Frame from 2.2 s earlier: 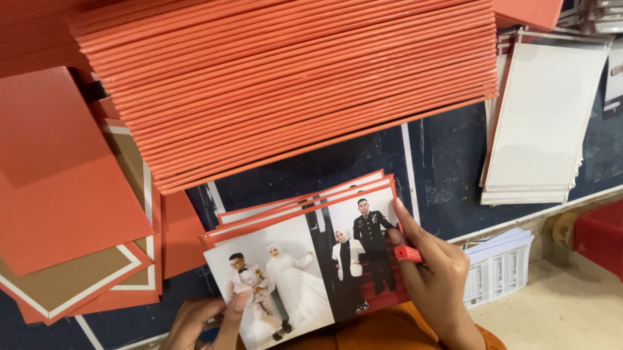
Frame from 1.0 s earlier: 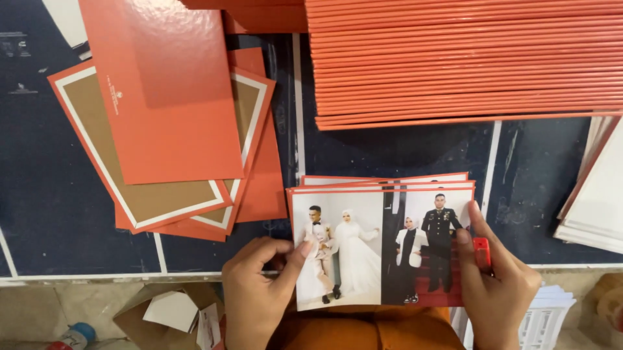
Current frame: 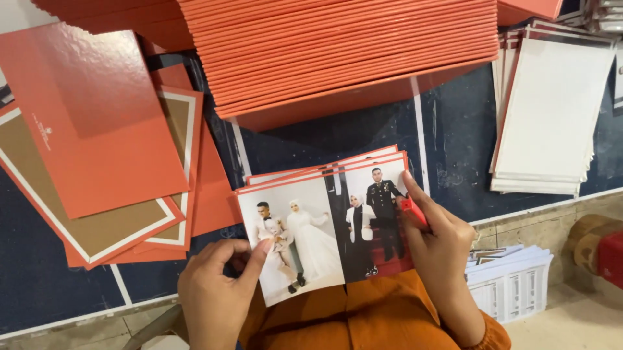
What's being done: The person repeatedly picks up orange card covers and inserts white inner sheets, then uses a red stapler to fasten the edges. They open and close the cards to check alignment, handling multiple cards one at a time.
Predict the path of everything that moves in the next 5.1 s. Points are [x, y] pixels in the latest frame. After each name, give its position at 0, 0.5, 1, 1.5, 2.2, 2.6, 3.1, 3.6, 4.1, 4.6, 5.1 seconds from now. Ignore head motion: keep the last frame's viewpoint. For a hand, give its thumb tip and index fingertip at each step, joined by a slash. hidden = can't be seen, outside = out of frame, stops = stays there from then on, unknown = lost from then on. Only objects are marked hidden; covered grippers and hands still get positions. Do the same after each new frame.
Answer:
red stick-shaped hand tool: [414, 213] [428, 207] [454, 221] [443, 224] [438, 217] [413, 253] [367, 244] [231, 189] [322, 343] [374, 257] [307, 302]
gatefold wedding photo invitation: [329, 230] [329, 236] [331, 238] [336, 241] [329, 245] [330, 245] [325, 244] [336, 251] [329, 253] [320, 266] [344, 255]
left hand: [266, 242]/[251, 262] [266, 241]/[252, 263] [264, 239]/[249, 254] [265, 241]/[250, 256] [270, 252]/[239, 259] [273, 244]/[241, 262] [272, 236]/[249, 254] [273, 285]/[250, 294] [322, 292]/[274, 228] [248, 299]/[227, 289] [261, 293]/[243, 285]
right hand: [415, 208]/[409, 179] [404, 205]/[413, 173] [412, 242]/[417, 245] [410, 244]/[422, 254] [414, 237]/[443, 246] [432, 248]/[395, 244] [376, 252]/[343, 239] [267, 187]/[221, 183] [343, 343]/[311, 338] [382, 262]/[400, 241] [338, 296]/[351, 315]

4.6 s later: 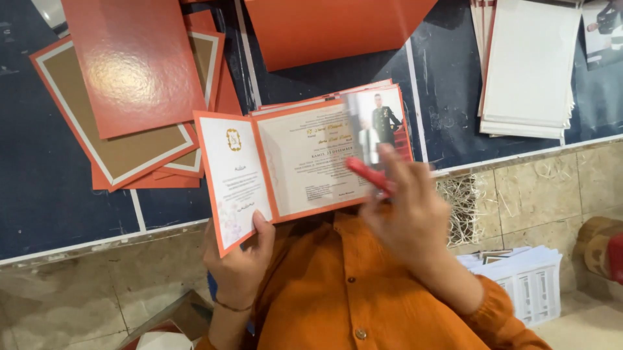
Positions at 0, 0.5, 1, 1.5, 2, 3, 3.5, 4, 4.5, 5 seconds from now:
red stick-shaped hand tool: [371, 176] [309, 218] [415, 175] [365, 76] [542, 108] [528, 115] [491, 116] [571, 121] outside [560, 251]
gatefold wedding photo invitation: [321, 158] [343, 153] [343, 152] [338, 154] [360, 141] [365, 144] hidden hidden hidden hidden
orange card cover with brown inside: hidden hidden hidden hidden hidden [393, 45] [356, 137] [344, 140] [308, 148] [308, 148]
gatefold wedding photo invitation: [531, 58] [531, 58] [531, 58] [531, 58] [531, 58] [531, 58] [538, 54] [551, 66] [568, 82] [585, 42]
left hand: [255, 214]/[236, 202] [267, 213]/[250, 205] [268, 212]/[251, 204] [267, 213]/[247, 199] [321, 221]/[296, 164] [332, 67]/[341, 83] [321, 203]/[348, 184] [351, 209]/[352, 171] [481, 185]/[476, 157] [484, 160]/[515, 116]
right hand: [379, 188]/[393, 150] [338, 213]/[351, 230] [418, 201]/[410, 175] [375, 111]/[364, 68] [539, 107]/[499, 94] [506, 120]/[524, 120] [494, 121]/[500, 106] unknown

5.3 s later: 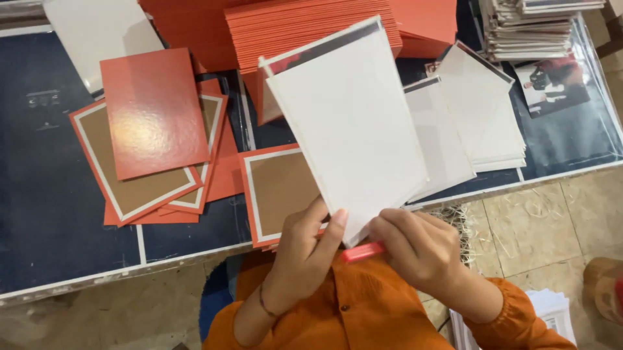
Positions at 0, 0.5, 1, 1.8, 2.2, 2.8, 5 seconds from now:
red stick-shaped hand tool: [365, 252] [321, 258] [315, 255] [311, 260] [314, 258] [322, 266] [528, 213]
gatefold wedding photo invitation: [346, 131] [380, 171] [359, 157] [329, 148] [324, 139] [318, 144] [247, 200]
left hand: [342, 210]/[349, 217] [250, 245]/[329, 214] [253, 245]/[333, 216] [239, 262]/[312, 175] [235, 256]/[308, 173] [235, 258]/[305, 171] [182, 255]/[201, 247]
right hand: [367, 236]/[377, 226] [308, 254]/[324, 256] [314, 248]/[314, 240] [310, 241]/[306, 244] [303, 237]/[302, 233] [296, 244]/[299, 237] [531, 239]/[517, 211]

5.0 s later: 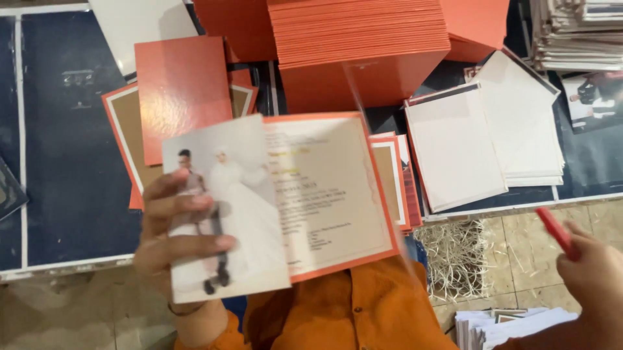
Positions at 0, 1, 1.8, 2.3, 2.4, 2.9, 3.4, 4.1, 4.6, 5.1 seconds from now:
red stick-shaped hand tool: [558, 233] [557, 218] [424, 202] [410, 179] [409, 179] [409, 178] [409, 177] [415, 176] [414, 174] [408, 176]
orange card cover with brown inside: [386, 180] [339, 192] [328, 187] [328, 187] [328, 187] [328, 187] hidden hidden hidden hidden
gatefold wedding photo invitation: [282, 199] [447, 247] [337, 221] [333, 195] [332, 195] [333, 195] [335, 194] [340, 187] stops
left hand: [212, 248]/[229, 241] [330, 204]/[343, 180] [273, 244]/[266, 256] [272, 212]/[265, 231] [273, 211]/[264, 230] [272, 212]/[266, 233] [276, 212]/[268, 233] [283, 191]/[274, 206] stops
right hand: [558, 260]/[545, 229] [516, 212]/[521, 197] [408, 191]/[415, 164] [403, 171]/[401, 148] [403, 171]/[401, 147] [402, 171]/[401, 148] [402, 169]/[400, 147] [402, 167]/[402, 149] [400, 167]/[402, 149] [406, 171]/[401, 148]

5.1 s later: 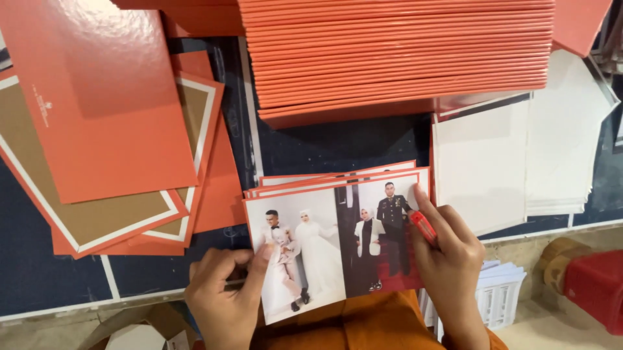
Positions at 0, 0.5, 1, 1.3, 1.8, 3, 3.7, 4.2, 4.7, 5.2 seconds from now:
red stick-shaped hand tool: [423, 227] [421, 226] [464, 244] [457, 250] [445, 249] hidden [388, 255] [255, 211] [297, 342] [381, 308]
gatefold wedding photo invitation: [337, 245] [337, 248] [343, 259] [344, 257] [343, 259] [342, 274] [343, 270] [334, 281] [331, 307] [355, 277]
left hand: [267, 248]/[255, 265] [268, 248]/[255, 266] [268, 244]/[253, 264] [266, 242]/[251, 259] [269, 242]/[252, 261] [272, 252]/[244, 264] [271, 242]/[250, 262] [270, 268]/[257, 272] [265, 317]/[244, 272] [352, 311]/[349, 254]
right hand: [420, 216]/[418, 191] [422, 221]/[416, 189] [431, 238]/[421, 220] [419, 262]/[420, 265] [413, 267]/[421, 274] [415, 270]/[425, 234] [399, 265]/[375, 245] [285, 225]/[260, 213] [322, 339]/[293, 326] [363, 287]/[394, 263]

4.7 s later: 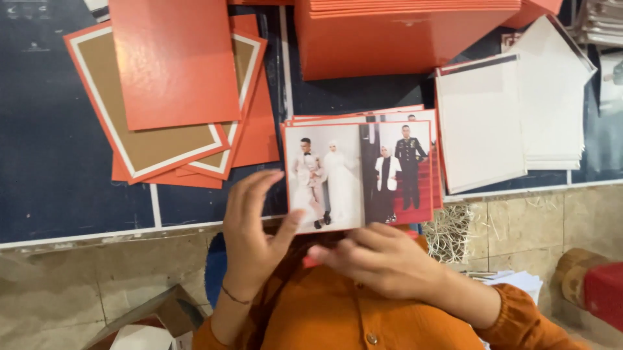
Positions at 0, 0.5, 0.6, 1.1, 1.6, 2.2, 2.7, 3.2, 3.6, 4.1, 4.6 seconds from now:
red stick-shaped hand tool: [321, 259] [398, 225] [401, 208] [584, 159] [333, 168] [315, 216] [441, 213] [381, 185] [399, 200] [529, 191] [470, 191]
gatefold wedding photo invitation: [359, 176] [376, 165] [376, 166] [407, 154] [384, 162] [376, 163] [376, 173] [376, 171] [375, 171] [382, 172] [382, 172]
orange card cover with brown inside: hidden hidden hidden hidden hidden hidden hidden [409, 48] [415, 36] [416, 43] [423, 56]
left hand: [298, 213]/[280, 177] [372, 227]/[369, 165] [386, 225]/[380, 164] [369, 220]/[350, 184] [305, 217]/[295, 221] [302, 221]/[289, 205] [298, 222]/[285, 205] [368, 213]/[343, 173] [381, 39]/[398, 9] [373, 20]/[397, 13] [392, 60]/[385, 59]
right hand: [344, 257]/[318, 244] [380, 209]/[408, 180] [377, 207]/[411, 170] [565, 162]/[612, 142] [350, 184]/[340, 157] [342, 223]/[328, 200] [459, 229]/[454, 207] [387, 196]/[381, 179] [401, 208]/[394, 189] [517, 188]/[516, 180] [484, 193]/[476, 174]

